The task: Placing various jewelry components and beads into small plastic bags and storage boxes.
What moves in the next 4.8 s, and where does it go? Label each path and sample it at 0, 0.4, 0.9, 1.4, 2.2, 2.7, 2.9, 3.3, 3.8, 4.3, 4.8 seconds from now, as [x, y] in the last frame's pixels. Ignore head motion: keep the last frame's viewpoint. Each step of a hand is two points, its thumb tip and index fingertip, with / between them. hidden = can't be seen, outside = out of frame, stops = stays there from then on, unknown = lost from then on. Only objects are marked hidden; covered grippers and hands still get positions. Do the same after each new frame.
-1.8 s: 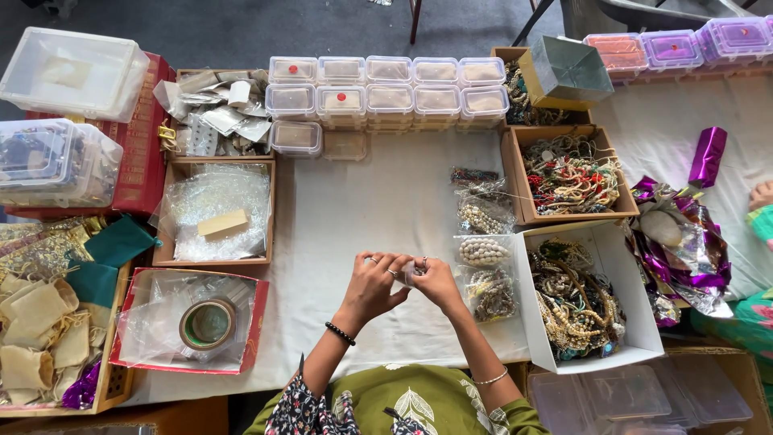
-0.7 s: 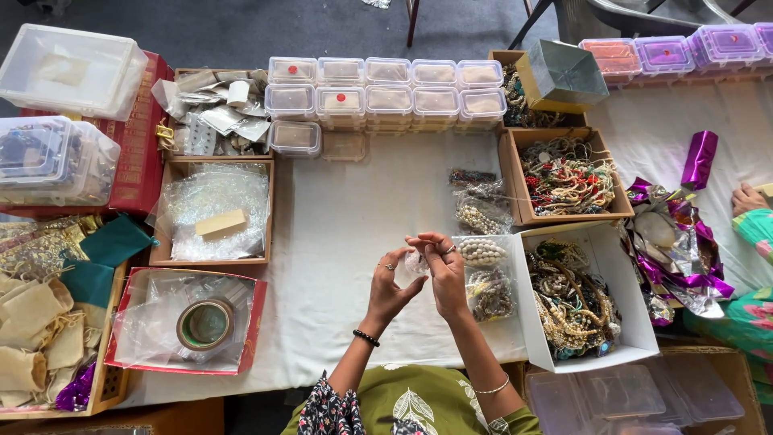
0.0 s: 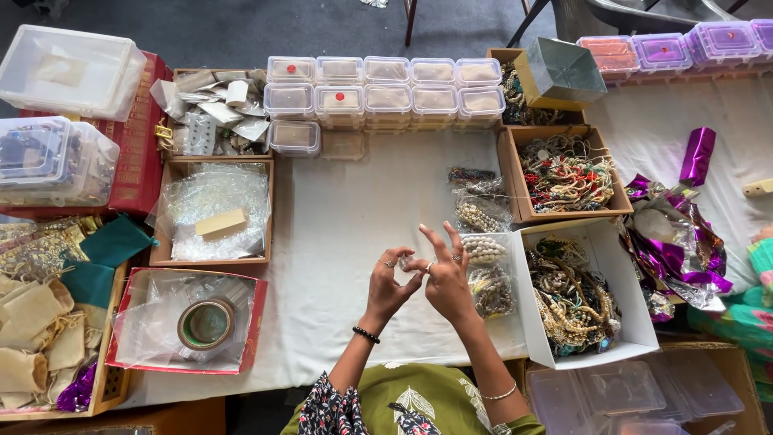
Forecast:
left hand: [423, 272]/[410, 252] [420, 269]/[405, 251] [401, 258]/[405, 251] [398, 255]/[402, 250] [407, 256]/[416, 258] [400, 257]/[399, 249] [398, 256]/[391, 251] [417, 274]/[407, 246] [419, 282]/[408, 257] [403, 281]/[392, 264] [206, 303]/[205, 298]
right hand: [426, 275]/[408, 271] [417, 284]/[414, 256] [428, 259]/[427, 253] [428, 260]/[429, 256] [421, 259]/[423, 253] [432, 254]/[428, 250] [430, 255]/[429, 249] [423, 267]/[426, 255] [424, 269]/[424, 263] [416, 280]/[413, 266] [412, 264]/[407, 259]

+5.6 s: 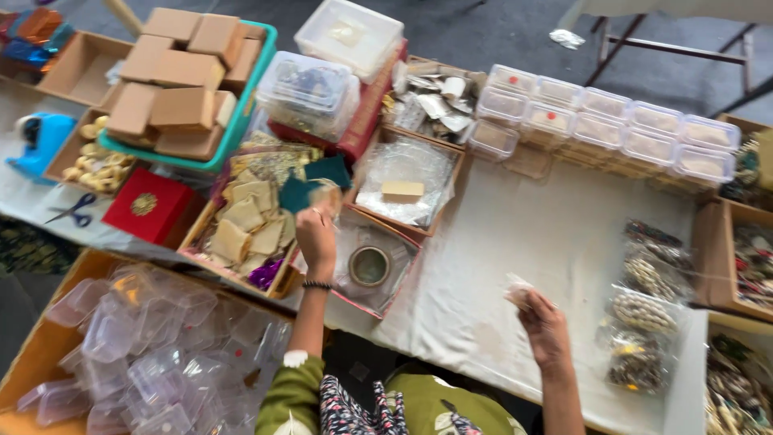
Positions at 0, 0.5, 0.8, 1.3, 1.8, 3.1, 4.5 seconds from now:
small clear plastic bag with jewelry: [517, 289] [506, 278] [524, 277] hidden hidden hidden hidden
beige drawstring pouch: [324, 198] [493, 258] [517, 270] [523, 268] [542, 267] [518, 267] [528, 265]
left hand: [324, 212]/[321, 205] [487, 273]/[484, 262] [523, 281]/[518, 272] [544, 282]/[543, 274] [552, 281]/[550, 274] [515, 285]/[517, 290] [509, 286]/[510, 285]
right hand: [534, 296]/[526, 290] [514, 273]/[512, 272] [535, 275]/[534, 275] [542, 278]/[538, 273] [557, 277]/[552, 272] [551, 310]/[547, 298] [527, 284]/[528, 280]

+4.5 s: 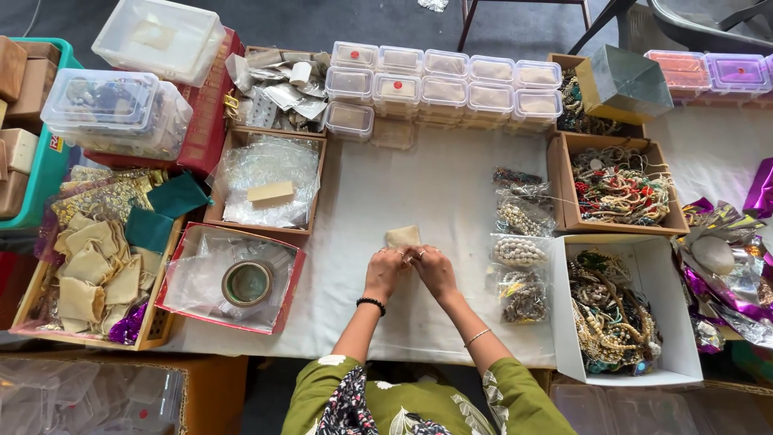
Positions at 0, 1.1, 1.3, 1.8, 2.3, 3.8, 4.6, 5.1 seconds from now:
beige drawstring pouch: [403, 240] [404, 250] [404, 251] [404, 270] [416, 279] [423, 287] [459, 284] [408, 259]
left hand: [400, 262]/[401, 262] [397, 253]/[383, 250] [395, 254]/[381, 255] [368, 311]/[366, 306] [161, 382]/[141, 375] [159, 363]/[159, 363] [401, 272]/[403, 271] [402, 273]/[398, 258]
right hand: [411, 258]/[411, 254] [413, 244]/[416, 235] [410, 260]/[404, 251] [408, 269]/[409, 268] [422, 279]/[420, 278] [427, 289]/[428, 289] [467, 288]/[468, 284] [418, 263]/[416, 261]

